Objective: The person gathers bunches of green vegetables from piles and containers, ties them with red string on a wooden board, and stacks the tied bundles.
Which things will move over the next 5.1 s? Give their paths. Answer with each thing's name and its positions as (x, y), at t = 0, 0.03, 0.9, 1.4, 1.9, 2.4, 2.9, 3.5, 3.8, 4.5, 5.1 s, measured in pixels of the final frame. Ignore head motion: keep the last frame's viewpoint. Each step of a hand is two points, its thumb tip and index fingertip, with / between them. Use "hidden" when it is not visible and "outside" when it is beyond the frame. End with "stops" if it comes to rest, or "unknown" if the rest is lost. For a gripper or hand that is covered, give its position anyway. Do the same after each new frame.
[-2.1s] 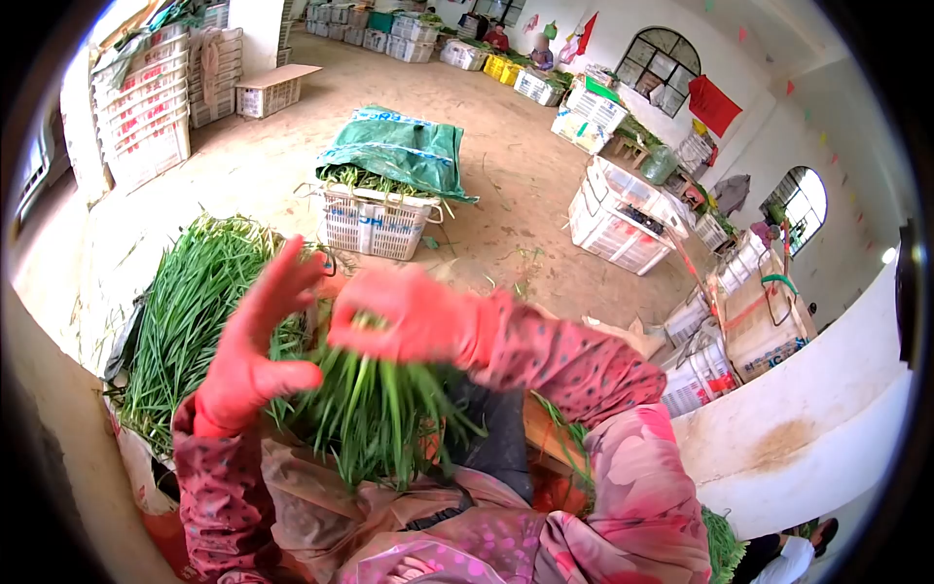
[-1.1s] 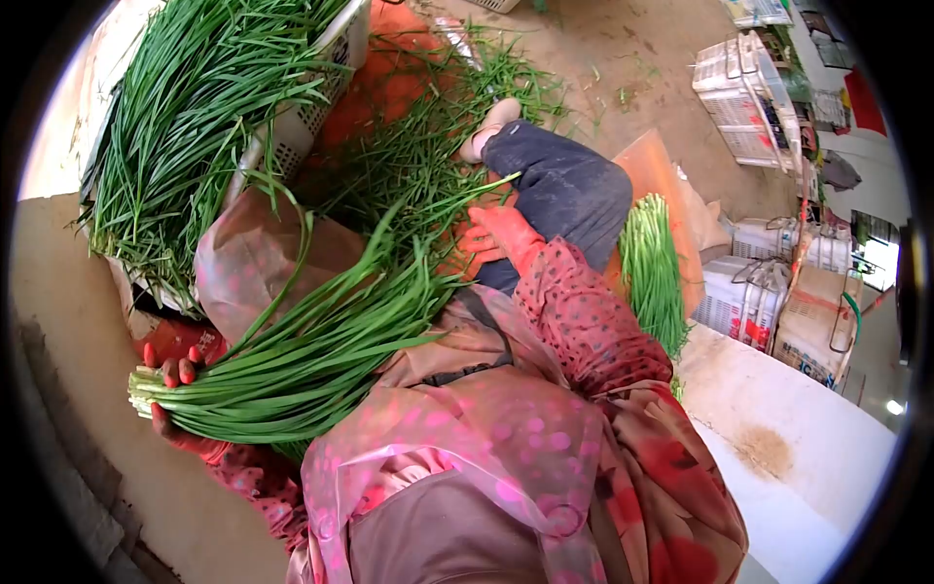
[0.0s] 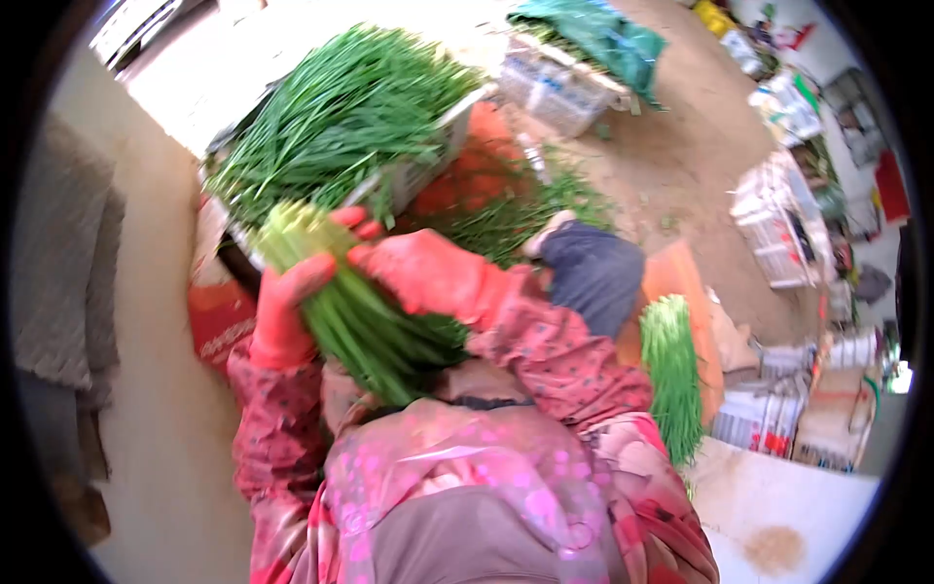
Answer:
bunch of green garlic chives: (358, 314) (357, 317) (365, 329) (642, 166) (743, 336) (590, 335) (626, 344) (697, 379) (688, 361) (689, 377) (685, 381)
left hand: (325, 261)/(352, 214) (319, 265)/(345, 219) (271, 266)/(286, 218) (698, 74)/(686, 64) (775, 276)/(779, 280) (602, 260)/(600, 258) (652, 272)/(645, 268) (684, 358)/(670, 347) (663, 370)/(700, 339) (648, 349)/(692, 342) (654, 350)/(684, 335)
right hand: (354, 255)/(374, 294) (349, 257)/(370, 297) (385, 316)/(393, 226) (598, 240)/(654, 159) (715, 371)/(732, 371) (575, 353)/(603, 329) (613, 351)/(630, 332) (691, 412)/(700, 403) (682, 371)/(699, 356) (680, 374)/(700, 362) (692, 366)/(690, 363)

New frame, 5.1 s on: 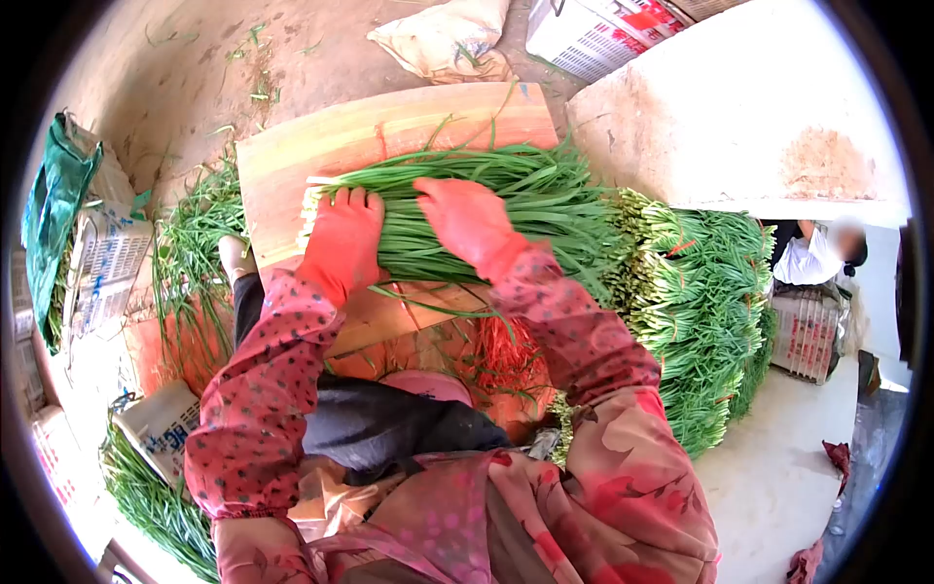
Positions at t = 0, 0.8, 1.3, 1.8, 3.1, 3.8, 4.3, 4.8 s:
bunch of green garlic chives: (452, 216) (440, 221) (429, 240) (448, 235) (460, 229) (474, 226) (450, 222) (447, 226)
red tying string: (407, 304) (407, 304) (407, 304) (407, 304) (400, 252) (402, 245) stops
left hand: (380, 270)/(369, 201) (380, 261)/(373, 201) (371, 256)/(373, 188) (381, 265)/(368, 204) (392, 234)/(374, 192) (414, 198)/(399, 189) (380, 195)/(383, 185) (383, 194)/(388, 188)
right hand: (428, 199)/(425, 191) (528, 157)/(532, 148) (390, 194)/(387, 196) (428, 331)/(414, 318) (388, 223)/(398, 218) (400, 216)/(403, 211) (385, 215)/(397, 211) (387, 214)/(397, 213)

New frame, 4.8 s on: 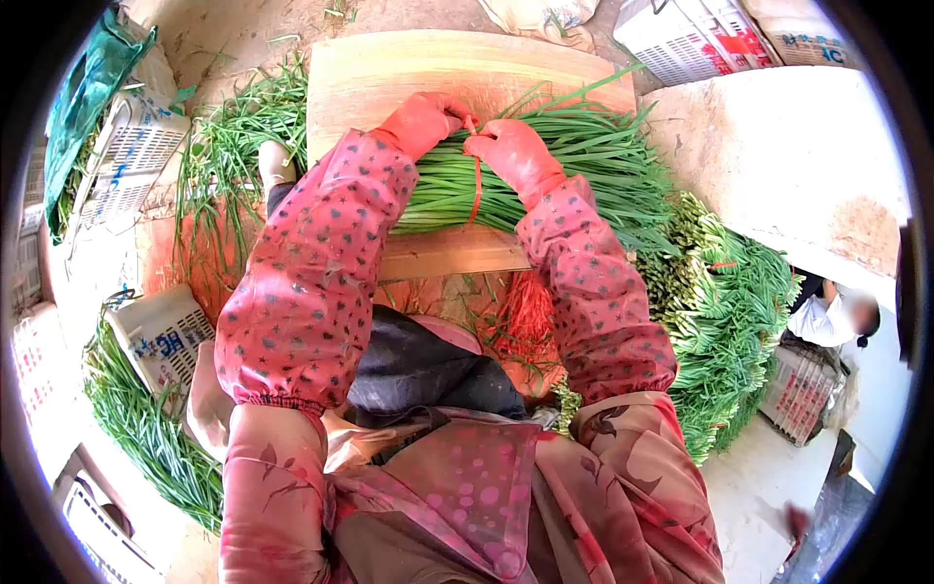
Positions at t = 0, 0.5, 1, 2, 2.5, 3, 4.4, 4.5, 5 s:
bunch of green garlic chives: (525, 175) (522, 178) (528, 169) (524, 166) (523, 166) (525, 165) (579, 183) (553, 188) (562, 187)
left hand: (469, 125)/(473, 122) (466, 121)/(469, 121) (457, 135)/(471, 129) (460, 130)/(473, 122) (465, 124)/(465, 120) (460, 129)/(457, 127) (483, 219)/(481, 130) (461, 213)/(466, 131) (479, 221)/(474, 145)
right hand: (467, 146)/(475, 149) (469, 145)/(476, 149) (464, 143)/(472, 150) (465, 146)/(472, 151) (468, 144)/(475, 148) (465, 142)/(474, 146) (482, 140)/(484, 147) (485, 140)/(482, 142) (498, 272)/(484, 263)

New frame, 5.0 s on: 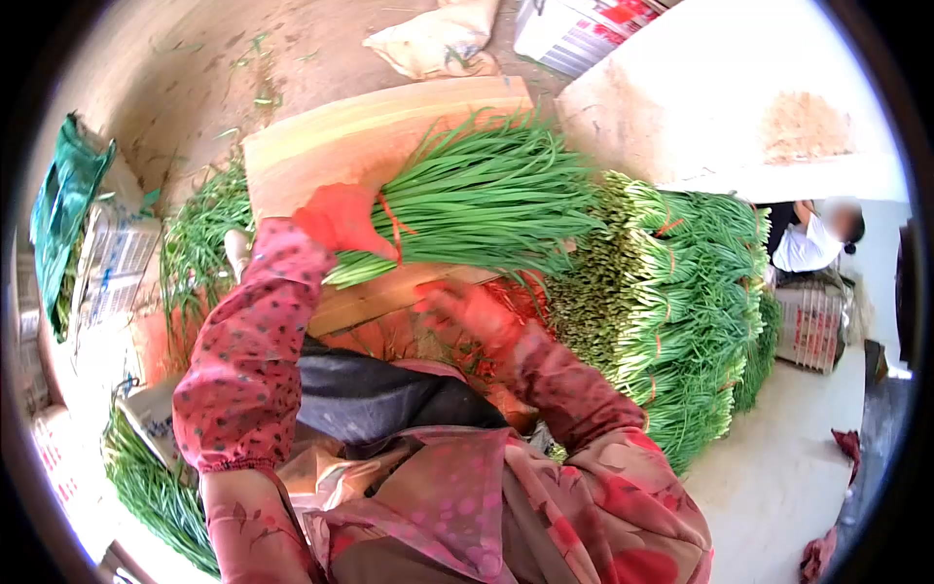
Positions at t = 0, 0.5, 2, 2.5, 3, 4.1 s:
bunch of green garlic chives: (460, 204) (449, 210) (425, 174) (397, 195) (405, 190) (392, 204)
red tying string: (394, 225) (381, 257) (366, 222) (364, 231) (368, 231) (360, 191)
left hand: (393, 254)/(379, 192) (408, 276)/(394, 236) (374, 228)/(362, 186) (380, 287)/(311, 221) (366, 261)/(344, 214) (353, 245)/(342, 229)
right hand: (428, 295)/(419, 292) (398, 284)/(398, 253) (399, 253)/(390, 241) (392, 245)/(394, 227) (379, 229)/(375, 231) (370, 148)/(375, 148)

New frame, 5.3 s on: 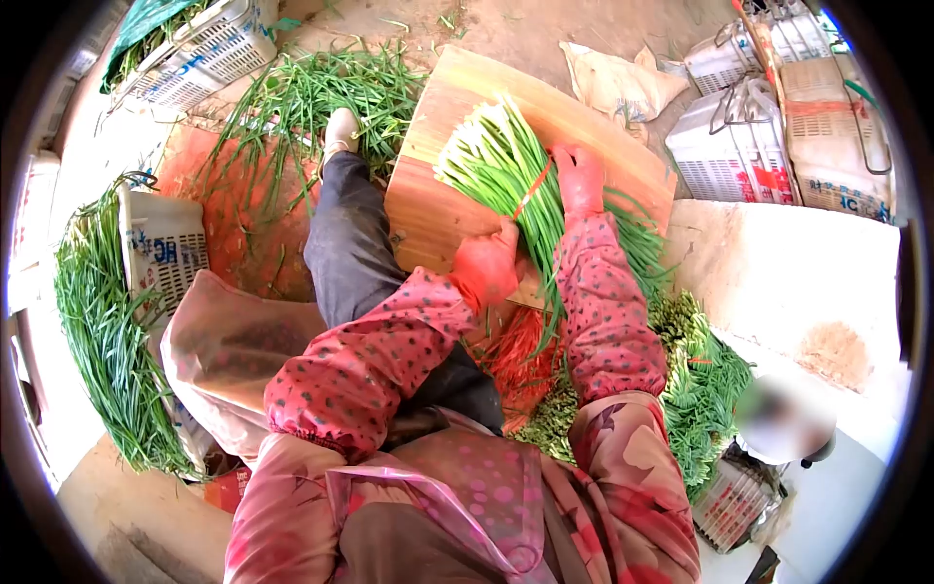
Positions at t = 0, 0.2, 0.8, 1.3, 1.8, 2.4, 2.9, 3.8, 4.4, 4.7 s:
bunch of green garlic chives: (543, 201) (541, 219) (554, 263) (553, 259) (552, 253) (564, 255) (548, 256) (559, 268) (571, 270) (598, 226)
red tying string: (533, 190) (523, 205) (509, 232) (502, 232) (506, 224) (501, 232) (498, 239) (497, 250) (517, 233) (530, 223)
left hand: (521, 263)/(506, 224) (491, 222)/(480, 208) (504, 223)/(508, 145) (492, 229)/(511, 180) (492, 214)/(517, 183) (495, 223)/(489, 211) (428, 134)/(405, 124) (495, 136)/(482, 100) (503, 277)/(527, 197) (500, 240)/(519, 159)
right hand: (555, 148)/(553, 150) (552, 175)/(551, 169) (525, 225)/(525, 217) (536, 230)/(532, 220) (513, 299)/(520, 296) (523, 210)/(525, 200) (524, 209)/(525, 196) (521, 231)/(520, 222) (541, 230)/(535, 229) (563, 196)/(554, 196)

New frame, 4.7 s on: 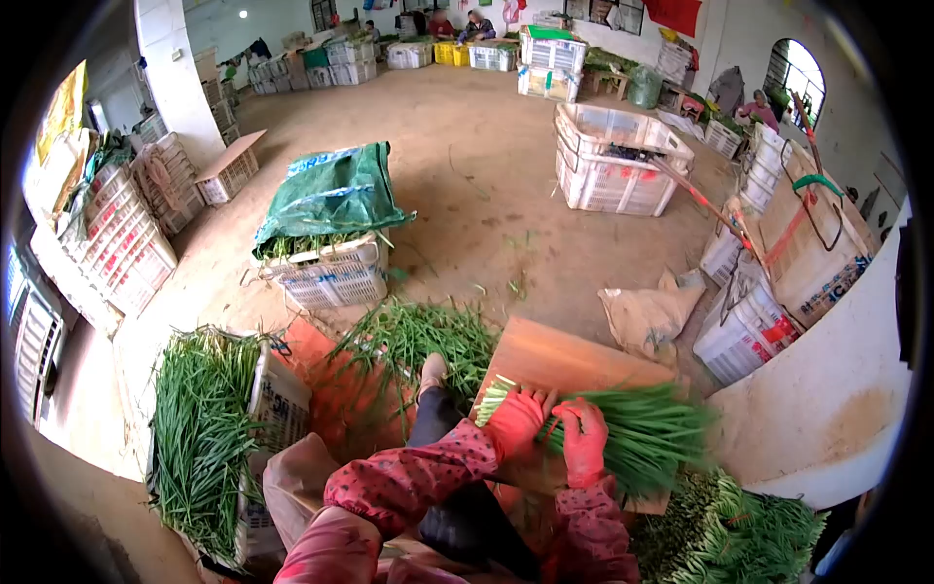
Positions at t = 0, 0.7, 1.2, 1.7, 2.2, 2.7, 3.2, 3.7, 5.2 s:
bunch of green garlic chives: (598, 423) (581, 425) (582, 422) (583, 429) (583, 424) (591, 421) (590, 422) (584, 434) (513, 437)
red tying string: (552, 425) (549, 423) (540, 421) (531, 448) (536, 431) (548, 441) (561, 453) (575, 465) (508, 495)
left hand: (539, 443)/(550, 391) (528, 441)/(543, 388) (526, 432)/(537, 389) (529, 433)/(553, 390) (526, 427)/(551, 385) (540, 431)/(550, 390) (536, 418)/(540, 388) (574, 453)/(585, 479) (454, 386)/(476, 392)
right hand: (568, 407)/(564, 407) (568, 408)/(557, 403) (550, 442)/(540, 437) (512, 496)/(503, 496) (533, 455)/(545, 432) (554, 418)/(552, 412) (541, 438)/(533, 434) (601, 482)/(577, 474) (525, 466)/(534, 446)

